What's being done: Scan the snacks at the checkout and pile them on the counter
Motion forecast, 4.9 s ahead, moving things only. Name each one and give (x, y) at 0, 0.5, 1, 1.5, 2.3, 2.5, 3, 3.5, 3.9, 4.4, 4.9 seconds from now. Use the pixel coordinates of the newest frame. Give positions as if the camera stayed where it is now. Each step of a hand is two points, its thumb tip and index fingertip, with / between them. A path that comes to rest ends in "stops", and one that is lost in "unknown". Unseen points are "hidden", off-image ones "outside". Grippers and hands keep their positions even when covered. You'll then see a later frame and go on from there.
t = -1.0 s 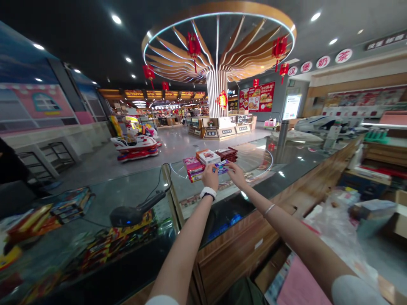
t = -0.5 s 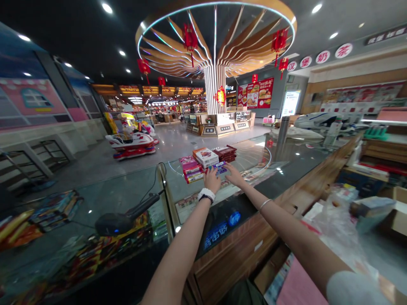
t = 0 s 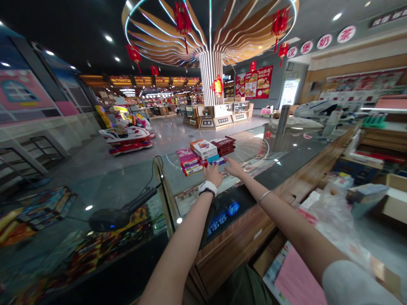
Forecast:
purple candy pack: (219, 162) (220, 161) (220, 162) (221, 162) (219, 163) (217, 164) (213, 161) (222, 159) (226, 155) (229, 156) (229, 156)
left hand: (219, 172)/(218, 164) (219, 172)/(218, 165) (219, 172)/(219, 166) (219, 172)/(219, 167) (218, 174)/(218, 166) (214, 176)/(214, 167) (213, 179)/(210, 170) stops
right hand: (226, 168)/(222, 161) (226, 168)/(222, 160) (227, 168)/(223, 161) (227, 168)/(223, 164) (226, 169)/(220, 162) (224, 173)/(218, 164) (213, 171)/(209, 166) (217, 167)/(218, 161) (221, 164)/(221, 156) (220, 165)/(225, 160) (221, 164)/(223, 159)

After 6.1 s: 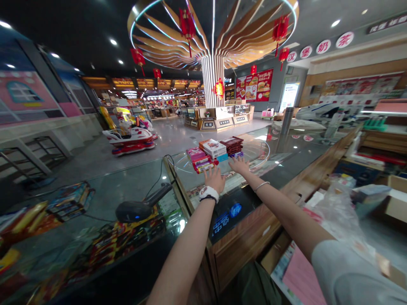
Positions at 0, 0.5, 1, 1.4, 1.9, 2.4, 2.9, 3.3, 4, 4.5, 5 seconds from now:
blue snack box: (69, 194) (69, 194) (69, 194) (69, 194) (69, 194) (69, 194) (77, 206) (79, 209) (76, 206) (96, 187) (150, 174)
left hand: (224, 176)/(220, 169) (224, 175)/(220, 167) (210, 183)/(208, 170) (171, 205)/(168, 187) (81, 262)/(80, 237) (67, 259)/(62, 236) (58, 238)/(61, 216) (62, 238)/(67, 213) (62, 228)/(66, 218) (78, 212)/(80, 202) (129, 195)/(133, 186)
right hand: (229, 162)/(233, 156) (228, 167)/(230, 157) (218, 181)/(214, 164) (182, 205)/(174, 184) (112, 248)/(95, 225) (77, 254)/(61, 234) (93, 228)/(82, 210) (90, 226)/(82, 204) (82, 219)/(75, 214) (92, 208)/(84, 201) (155, 182)/(147, 180)

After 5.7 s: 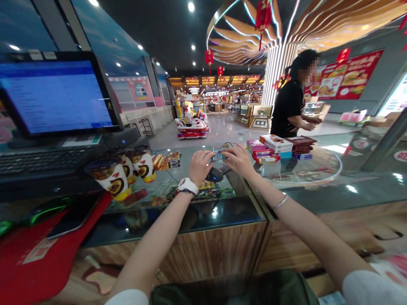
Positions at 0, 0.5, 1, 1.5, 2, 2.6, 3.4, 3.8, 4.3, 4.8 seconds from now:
blue snack box: (219, 156) (217, 155) (210, 155) (208, 153) (206, 155) (204, 158) (204, 158) (206, 156) (208, 156) (212, 156)
black barcode scanner: (215, 175) (215, 175) (214, 174) (221, 162) (225, 160) (222, 162) (222, 163) (220, 167) (218, 173) (217, 171)
left hand: (213, 160)/(216, 155) (207, 158)/(209, 154) (201, 159)/(202, 154) (199, 158)/(199, 155) (199, 160)/(199, 157) (197, 162)/(198, 160) (198, 162)/(198, 160) (198, 160)/(198, 158) (200, 159)/(200, 157) (203, 160)/(204, 157)
right hand: (227, 158)/(221, 155) (229, 158)/(223, 152) (229, 176)/(216, 169) (232, 169)/(223, 160) (231, 167)/(228, 161) (228, 169)/(228, 163) (228, 171)/(226, 161) (231, 173)/(221, 165) (230, 176)/(218, 169) (233, 156)/(232, 148)

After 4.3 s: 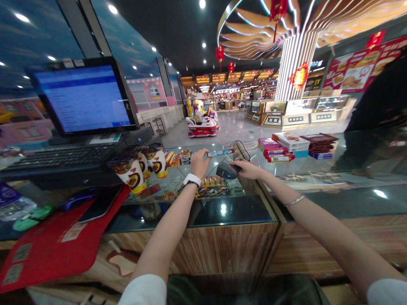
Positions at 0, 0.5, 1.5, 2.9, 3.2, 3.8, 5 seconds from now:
blue snack box: (218, 153) (222, 154) (240, 154) (260, 156) (258, 151) (256, 149) (255, 152)
left hand: (210, 156)/(210, 154) (213, 157)/(213, 154) (224, 158)/(228, 153) (256, 168)/(259, 160) (255, 166)/(251, 162) (255, 166)/(253, 162) (229, 162)/(228, 153)
right hand: (239, 174)/(228, 167) (243, 154)/(242, 146) (249, 163)/(246, 148) (263, 169)/(260, 164) (258, 160)/(256, 157) (259, 158)/(255, 152) (242, 164)/(237, 155)

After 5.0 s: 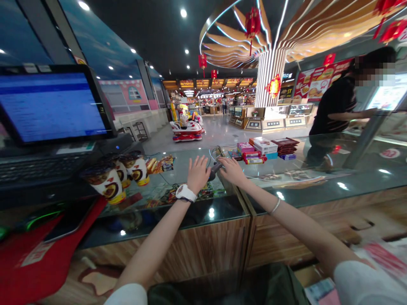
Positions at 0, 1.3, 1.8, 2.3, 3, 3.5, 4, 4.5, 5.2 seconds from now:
brown and gold snack box: (167, 161) (167, 161) (169, 164) (171, 165) (191, 159) (204, 160) (208, 156) (205, 159) (206, 160)
left hand: (210, 167)/(209, 159) (168, 178)/(168, 167) (166, 175)/(168, 170) (168, 173)/(171, 170) (182, 170)/(186, 165) (191, 172)/(196, 167) (196, 161)/(200, 156) (197, 163)/(198, 158) (200, 164)/(200, 159)
right hand: (222, 169)/(217, 161) (176, 176)/(169, 166) (175, 175)/(169, 173) (177, 174)/(170, 171) (203, 163)/(195, 156) (212, 165)/(208, 162) (216, 160)/(212, 158) stops

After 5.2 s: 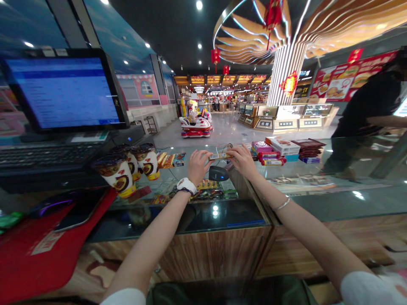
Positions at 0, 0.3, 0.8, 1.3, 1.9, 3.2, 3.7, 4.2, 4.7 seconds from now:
black barcode scanner: (219, 173) (219, 173) (220, 174) (221, 174) (229, 148) (220, 163) (219, 168) (222, 175) (219, 176)
brown and gold snack box: (219, 157) (218, 156) (212, 154) (211, 154) (208, 154) (202, 157) (205, 157) (209, 156) (211, 156)
left hand: (213, 160)/(213, 155) (211, 160)/(211, 155) (203, 157)/(204, 154) (203, 158)/(203, 154) (201, 159)/(201, 155) (195, 160)/(196, 157) (200, 160)/(200, 157) (201, 160)/(202, 157) (203, 160)/(204, 158)
right hand: (229, 158)/(225, 154) (229, 158)/(224, 154) (233, 172)/(222, 166) (233, 175)/(220, 170) (230, 161)/(227, 151) (225, 172)/(223, 166) (225, 176)/(220, 167) (231, 178)/(217, 171) (229, 178)/(216, 173)

